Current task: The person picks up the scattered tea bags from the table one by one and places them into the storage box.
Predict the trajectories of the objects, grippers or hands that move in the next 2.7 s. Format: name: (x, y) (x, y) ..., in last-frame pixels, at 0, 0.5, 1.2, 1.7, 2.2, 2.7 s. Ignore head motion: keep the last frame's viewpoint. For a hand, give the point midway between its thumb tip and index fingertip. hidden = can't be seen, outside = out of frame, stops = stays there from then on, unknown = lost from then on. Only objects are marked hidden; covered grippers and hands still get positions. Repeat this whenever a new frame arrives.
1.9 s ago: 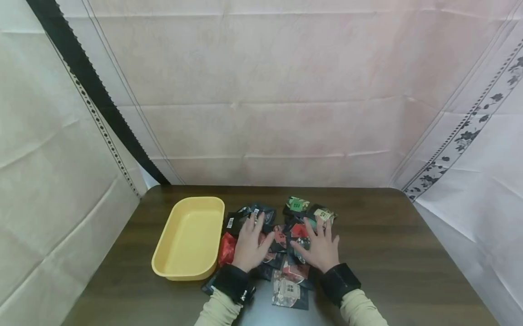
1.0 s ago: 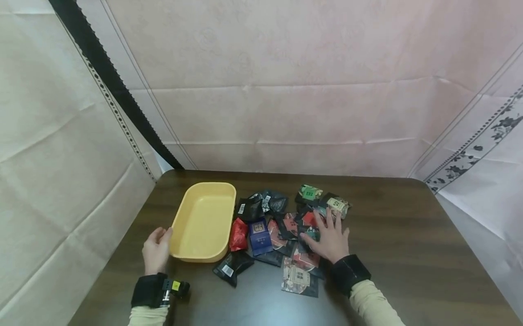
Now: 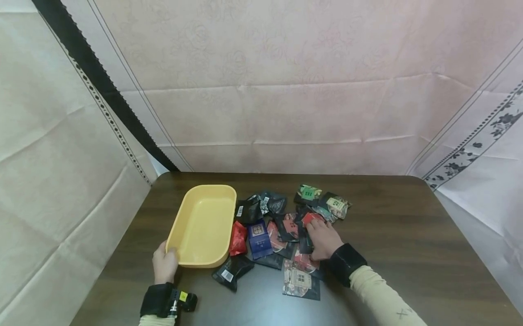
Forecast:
black tea sachet with teal label: (306, 241) (308, 233) (269, 223) (226, 224) (188, 234) (192, 236)
right hand: (307, 242) (309, 235) (268, 222) (226, 226) (191, 234) (187, 235)

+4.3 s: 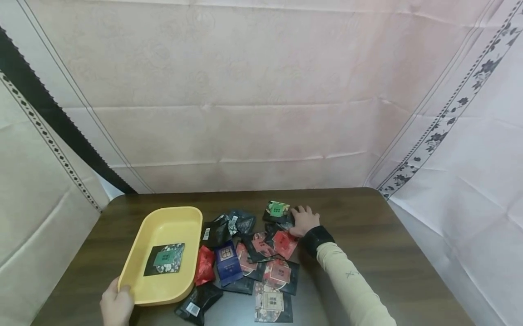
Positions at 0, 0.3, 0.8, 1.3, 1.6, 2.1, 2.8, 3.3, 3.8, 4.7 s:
black tea sachet with pale green label: hidden hidden hidden (288, 218) (269, 222) (233, 229) (169, 241) (145, 262) (164, 280) (164, 280)
right hand: (289, 219) (288, 219) (293, 214) (285, 214) (273, 213) (232, 218) (169, 243) (141, 260) (142, 253) (249, 217)

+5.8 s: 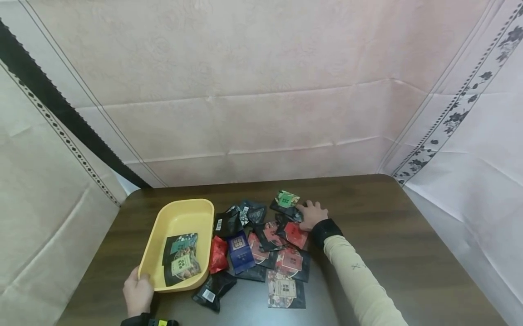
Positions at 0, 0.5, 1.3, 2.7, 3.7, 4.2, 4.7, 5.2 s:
black tea sachet with green label and gray pattern: (297, 216) (299, 211) (241, 202) (182, 258) stops
black tea sachet with red label: (294, 234) (294, 234) (294, 234) (294, 234) (288, 232) (285, 232) (285, 225) (267, 223)
right hand: (296, 215) (299, 205) (240, 198) (172, 243) (277, 218) (283, 230) (286, 226) (267, 219)

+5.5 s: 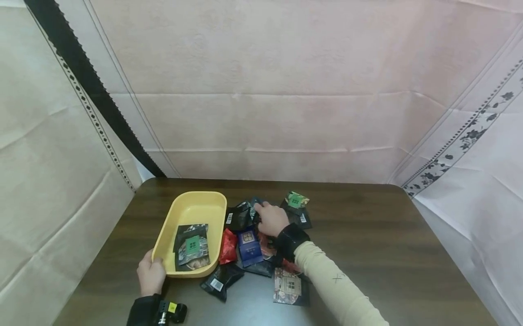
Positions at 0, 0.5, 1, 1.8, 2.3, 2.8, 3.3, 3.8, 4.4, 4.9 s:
black tea sachet with red label: (258, 220) (204, 232) (180, 241) (189, 253) stops
black tea sachet with bright green label: (296, 201) (296, 201) (296, 201) (296, 201) (296, 201) (289, 197) (290, 199) (291, 202) (263, 201) (219, 207)
right hand: (256, 216) (201, 232) (172, 246) (254, 209) (285, 205) (286, 204) (289, 202) (290, 200) (262, 202) (216, 206)

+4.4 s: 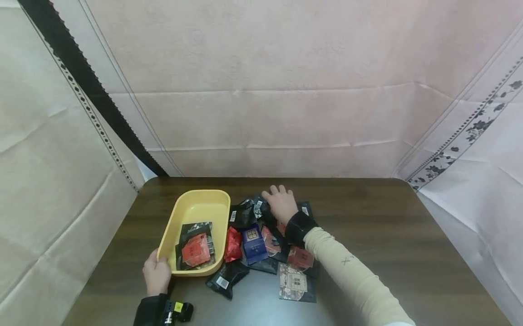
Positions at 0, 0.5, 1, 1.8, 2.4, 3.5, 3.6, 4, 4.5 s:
black tea sachet with bright green label: (267, 198) (221, 205) (184, 225) (194, 249) stops
shiny red tea pouch: (233, 244) (233, 244) (233, 244) (233, 244) (235, 243) (210, 230) (206, 234) (209, 242) (216, 240)
right hand: (266, 199) (220, 205) (179, 242) (229, 225) (230, 242) (205, 229) (200, 232) (195, 238) (239, 212)

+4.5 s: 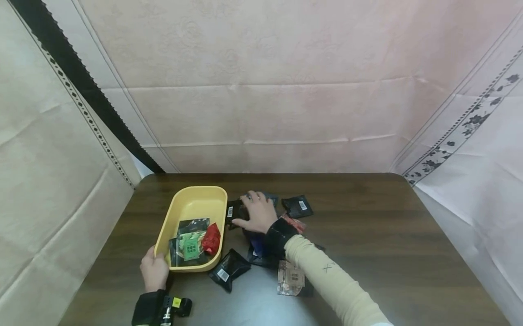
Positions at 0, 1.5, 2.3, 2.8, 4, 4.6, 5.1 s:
black tea packet with white barcode: (297, 206) (292, 204) (214, 209) (176, 230) (185, 248) stops
blue tea packet: (258, 244) (258, 244) (258, 244) (258, 244) (251, 235) (248, 228) (214, 222)
right hand: (235, 209) (291, 199) (213, 211) (166, 243) (241, 230) (244, 225) (214, 221)

